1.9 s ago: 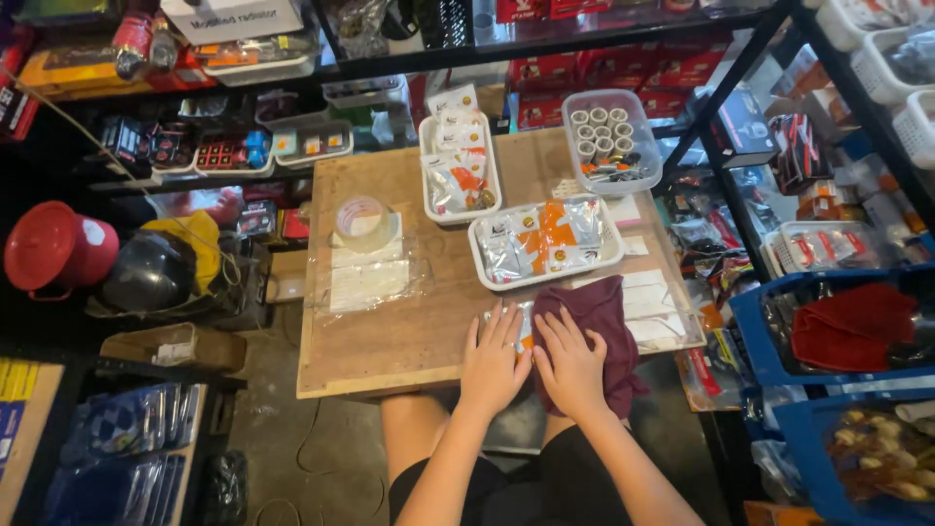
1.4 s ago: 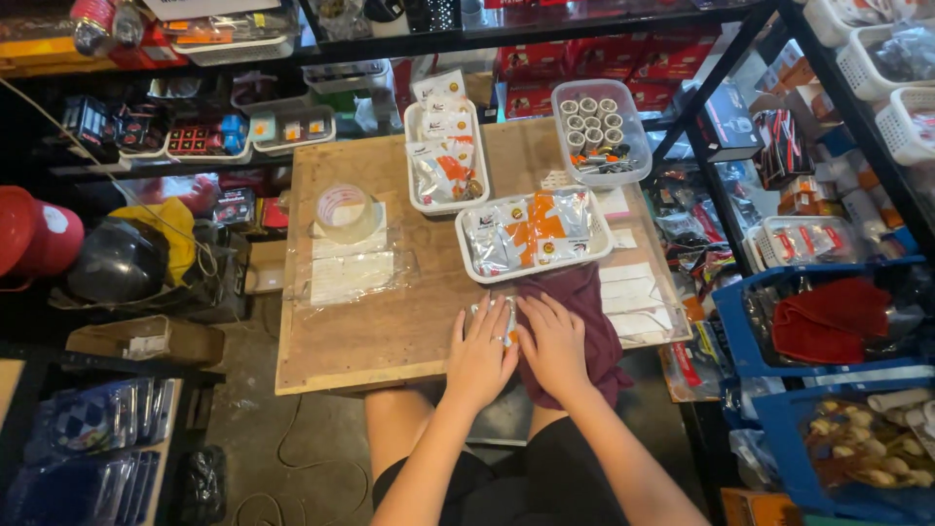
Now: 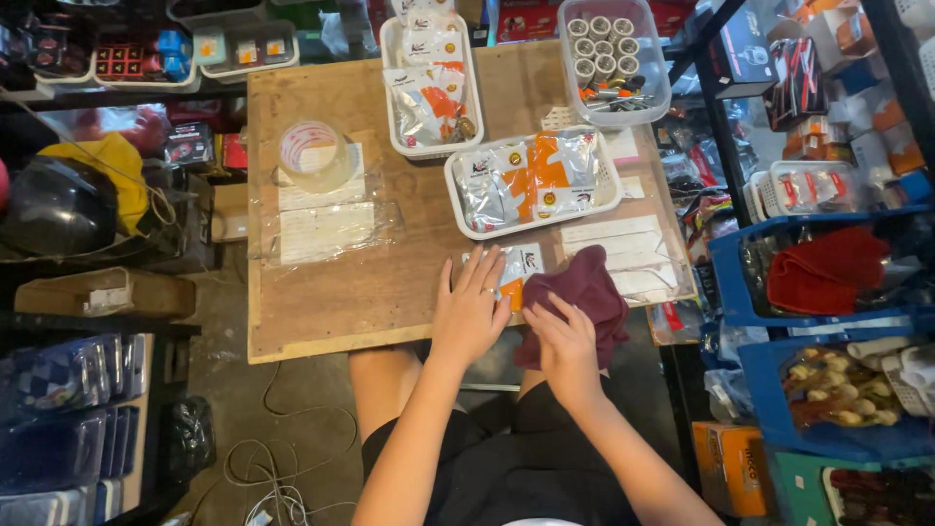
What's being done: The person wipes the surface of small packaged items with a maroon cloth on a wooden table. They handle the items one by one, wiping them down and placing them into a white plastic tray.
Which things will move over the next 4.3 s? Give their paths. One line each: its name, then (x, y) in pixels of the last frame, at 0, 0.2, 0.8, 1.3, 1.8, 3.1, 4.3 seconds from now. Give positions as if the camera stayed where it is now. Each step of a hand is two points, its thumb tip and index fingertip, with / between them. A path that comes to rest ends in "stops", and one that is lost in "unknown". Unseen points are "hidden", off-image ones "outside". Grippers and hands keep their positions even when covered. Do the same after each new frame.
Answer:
maroon cloth: (579, 300) (559, 295) (572, 301) (571, 299) (571, 293) (581, 290) (558, 316)
small silver and orange foil packet: (508, 279) (507, 280) (502, 280) (499, 278) (499, 281) (502, 285) (501, 303)
left hand: (508, 297)/(504, 256) (518, 301)/(501, 256) (510, 317)/(501, 257) (506, 315)/(499, 258) (505, 319)/(498, 258) (511, 308)/(495, 261) (478, 299)/(488, 254)
right hand: (535, 325)/(522, 310) (560, 282)/(552, 264) (501, 336)/(513, 283) (506, 333)/(509, 293) (503, 321)/(509, 279) (526, 295)/(545, 263) (502, 372)/(520, 328)

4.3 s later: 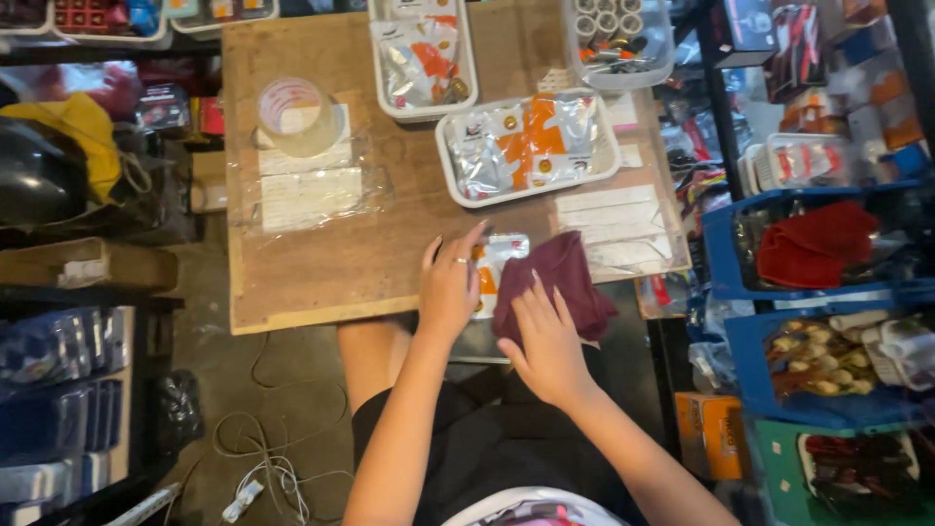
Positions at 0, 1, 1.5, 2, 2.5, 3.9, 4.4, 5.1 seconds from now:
maroon cloth: (552, 286) (563, 259) (560, 259) (572, 263) (558, 272) (561, 263) stops
small silver and orange foil packet: (495, 273) (489, 270) (492, 269) (501, 259) (492, 252) (488, 274) (488, 267) (498, 265)
left hand: (471, 270)/(482, 223) (471, 265)/(479, 229) (484, 264)/(489, 241) (501, 274)/(485, 236) (492, 289)/(488, 223) (489, 295)/(494, 252) (493, 289)/(497, 243) (492, 290)/(494, 241)
right hand: (496, 342)/(514, 299) (492, 273)/(513, 243) (492, 259)/(518, 237) (543, 273)/(542, 260) (491, 309)/(508, 273) (496, 287)/(511, 240) (496, 289)/(519, 243) (507, 306)/(528, 263)

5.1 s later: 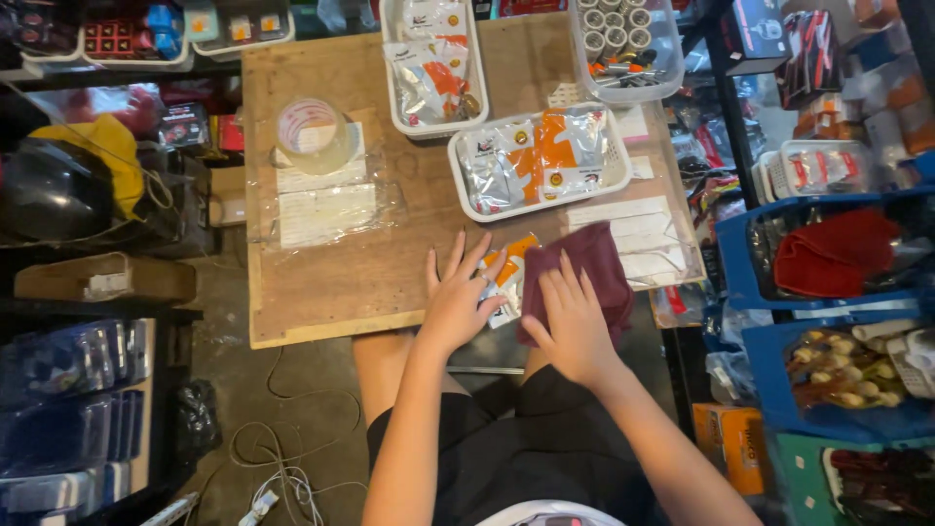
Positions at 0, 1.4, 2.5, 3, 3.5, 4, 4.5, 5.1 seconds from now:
maroon cloth: (580, 278) (628, 272) (578, 268) (582, 261) (584, 292) (583, 285) (581, 285) (591, 284)
left hand: (504, 304)/(506, 255) (465, 273)/(471, 268) (509, 295)/(507, 262) (510, 291)/(510, 256) (512, 290)/(511, 254) stops
right hand: (519, 320)/(540, 276) (605, 253)/(655, 230) (509, 288)/(523, 243) (511, 272)/(538, 233) (523, 335)/(546, 289) (526, 336)/(546, 286) (533, 267)/(531, 264) (539, 277)/(535, 251)

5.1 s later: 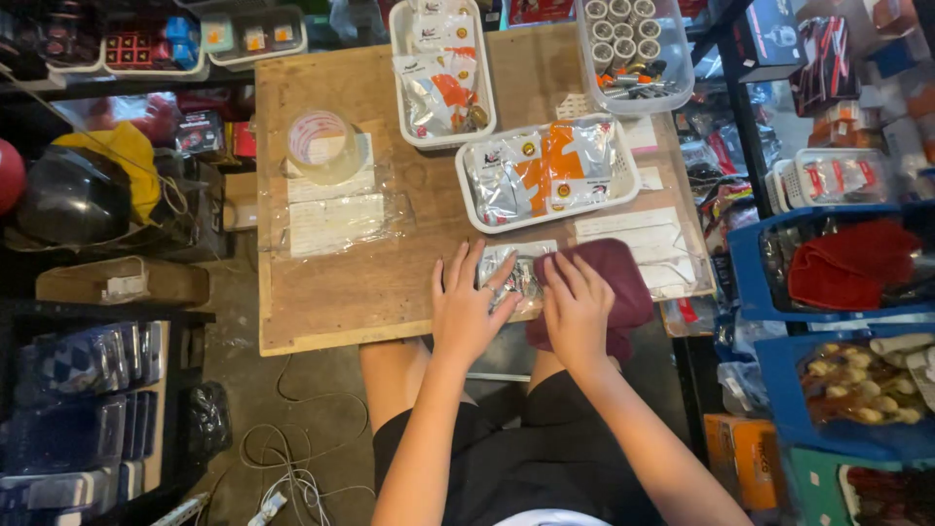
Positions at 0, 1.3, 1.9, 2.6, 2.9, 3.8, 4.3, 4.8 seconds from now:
maroon cloth: (599, 295) (600, 298) (599, 317) (595, 321) (579, 321) (588, 318) (584, 320) (590, 312)
left hand: (521, 297)/(517, 257) (520, 292)/(511, 252) (517, 292)/(509, 251) (520, 291)/(511, 251) (490, 283)/(503, 249) (507, 291)/(501, 255) stops
right hand: (546, 286)/(543, 260) (551, 255)/(548, 234) (558, 296)/(552, 272) (557, 317)/(540, 290) (518, 326)/(495, 300) (554, 285)/(531, 258) (546, 289)/(529, 262) (550, 276)/(533, 249)

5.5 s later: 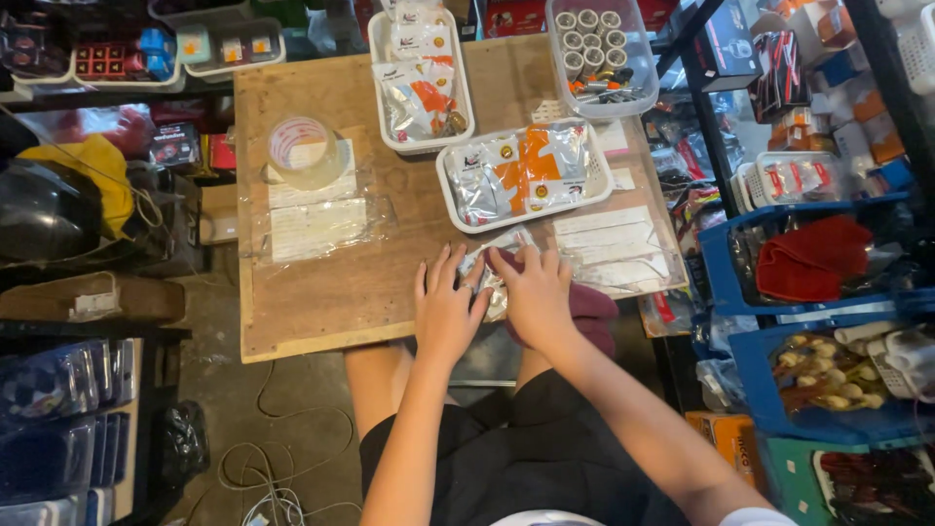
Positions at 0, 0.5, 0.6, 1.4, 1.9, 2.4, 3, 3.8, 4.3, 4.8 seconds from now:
small silver and orange foil packet: (497, 275) (493, 274) (494, 274) (505, 280) stops
right hand: (511, 280)/(488, 257) (507, 273)/(488, 253) (515, 266)/(498, 243) (536, 265)/(519, 236) (554, 270)/(540, 241) (517, 291)/(517, 251) (554, 263)/(532, 245) (535, 289)/(517, 249) (546, 275)/(532, 240) (533, 265)/(522, 250)

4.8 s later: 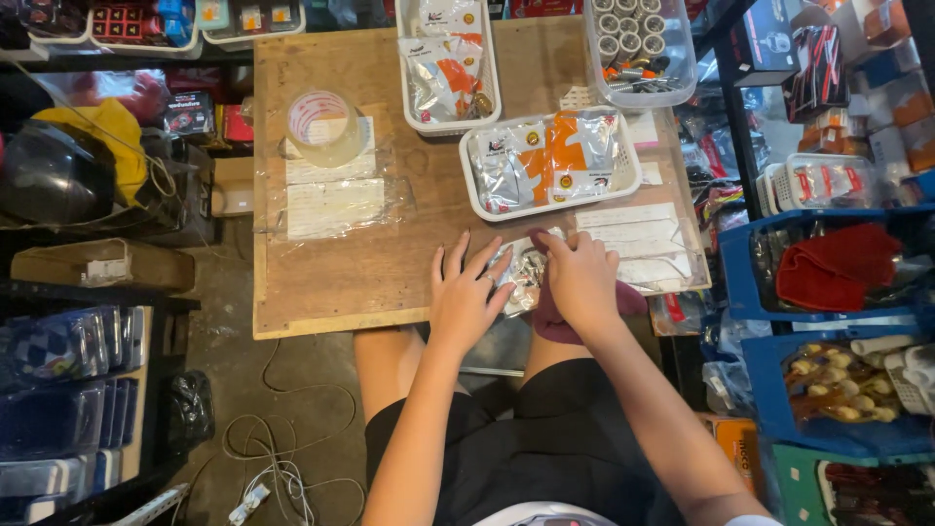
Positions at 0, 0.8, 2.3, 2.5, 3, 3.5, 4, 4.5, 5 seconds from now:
right hand: (549, 254)/(540, 239) (569, 251)/(556, 236) (543, 265)/(525, 246) (543, 263)/(523, 243) (540, 267)/(517, 253) (570, 253)/(574, 220) (551, 273)/(531, 241) stops

